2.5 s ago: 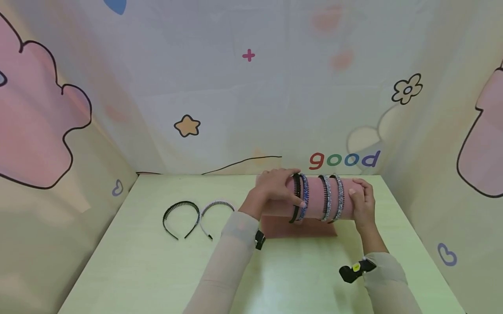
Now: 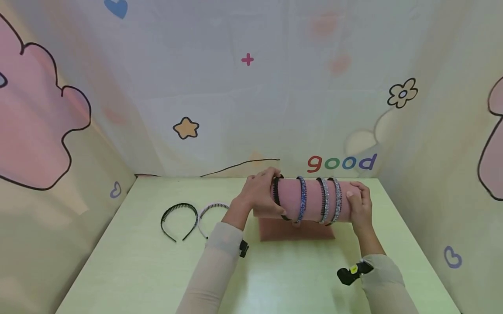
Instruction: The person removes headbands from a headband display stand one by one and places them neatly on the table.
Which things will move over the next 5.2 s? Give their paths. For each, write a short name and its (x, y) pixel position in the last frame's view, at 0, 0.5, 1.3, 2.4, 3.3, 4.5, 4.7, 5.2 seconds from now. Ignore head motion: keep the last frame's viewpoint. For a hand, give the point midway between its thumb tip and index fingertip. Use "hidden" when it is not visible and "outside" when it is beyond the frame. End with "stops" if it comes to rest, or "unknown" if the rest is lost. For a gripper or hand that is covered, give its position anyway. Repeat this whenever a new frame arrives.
black toothed headband: (277, 195) (276, 196) (272, 195) (265, 195) (264, 195) (261, 195) (258, 194) (256, 195)
left hand: (284, 189) (283, 189) (279, 189) (271, 187) (271, 188) (269, 189) (267, 188) (264, 188)

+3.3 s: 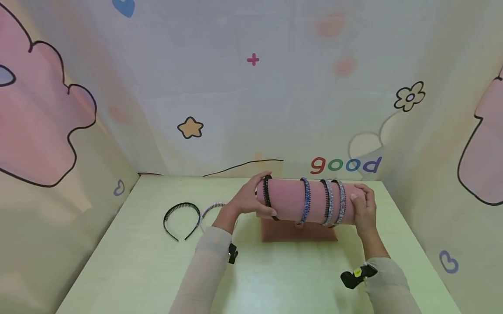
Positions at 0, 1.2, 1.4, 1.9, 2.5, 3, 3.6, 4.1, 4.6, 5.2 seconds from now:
black toothed headband: (267, 196) (264, 196) (262, 195) (259, 195) (251, 196) (245, 203) (231, 202) (214, 204) (193, 207) (171, 211)
left hand: (275, 189) (272, 190) (270, 189) (268, 189) (261, 192) (252, 197) (236, 195) (220, 198) (200, 201) (180, 204)

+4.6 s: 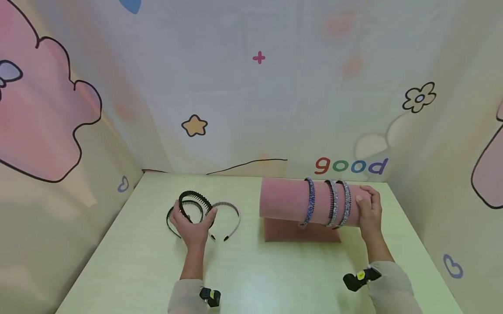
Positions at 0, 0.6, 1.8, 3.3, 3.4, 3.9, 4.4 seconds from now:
black toothed headband: (196, 205) (174, 209) (147, 210) (147, 220) stops
left hand: (203, 200) (183, 202) (158, 205) (158, 215) stops

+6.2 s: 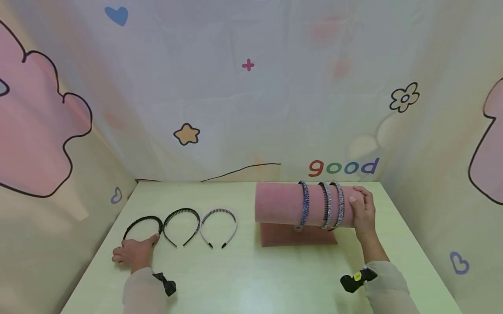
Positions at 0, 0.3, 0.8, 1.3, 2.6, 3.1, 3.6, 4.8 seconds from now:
left hand: (153, 235) (152, 236) (152, 234) (148, 227) (178, 214) (192, 205) (213, 201) (261, 193)

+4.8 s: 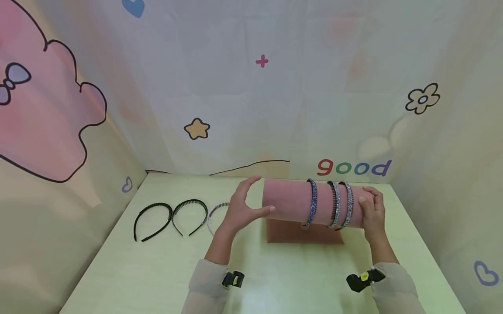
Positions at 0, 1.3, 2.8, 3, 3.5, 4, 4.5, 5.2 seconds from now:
blue glitter headband: (314, 202) (314, 202) (313, 202) (311, 201) (303, 200) (290, 198) (286, 198) (282, 197)
left hand: (269, 189) (305, 188) (314, 195) (312, 194) (306, 195) (294, 194) (290, 193) (288, 192)

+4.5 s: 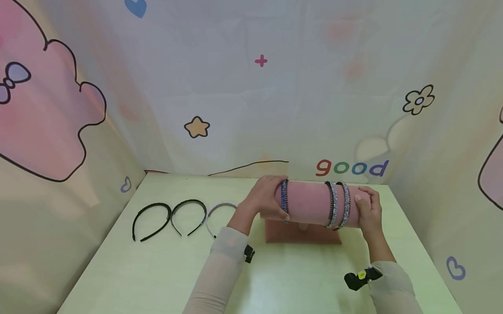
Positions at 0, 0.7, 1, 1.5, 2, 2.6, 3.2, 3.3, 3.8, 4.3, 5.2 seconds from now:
blue glitter headband: (284, 198) (281, 197) (280, 197) (280, 196) (279, 196) (275, 196) (273, 196) (274, 196) (272, 197) (267, 195) (261, 195)
left hand: (289, 193) (286, 192) (285, 192) (285, 191) (285, 191) (282, 191) (280, 193) (279, 193) (277, 193) (275, 193) (268, 192)

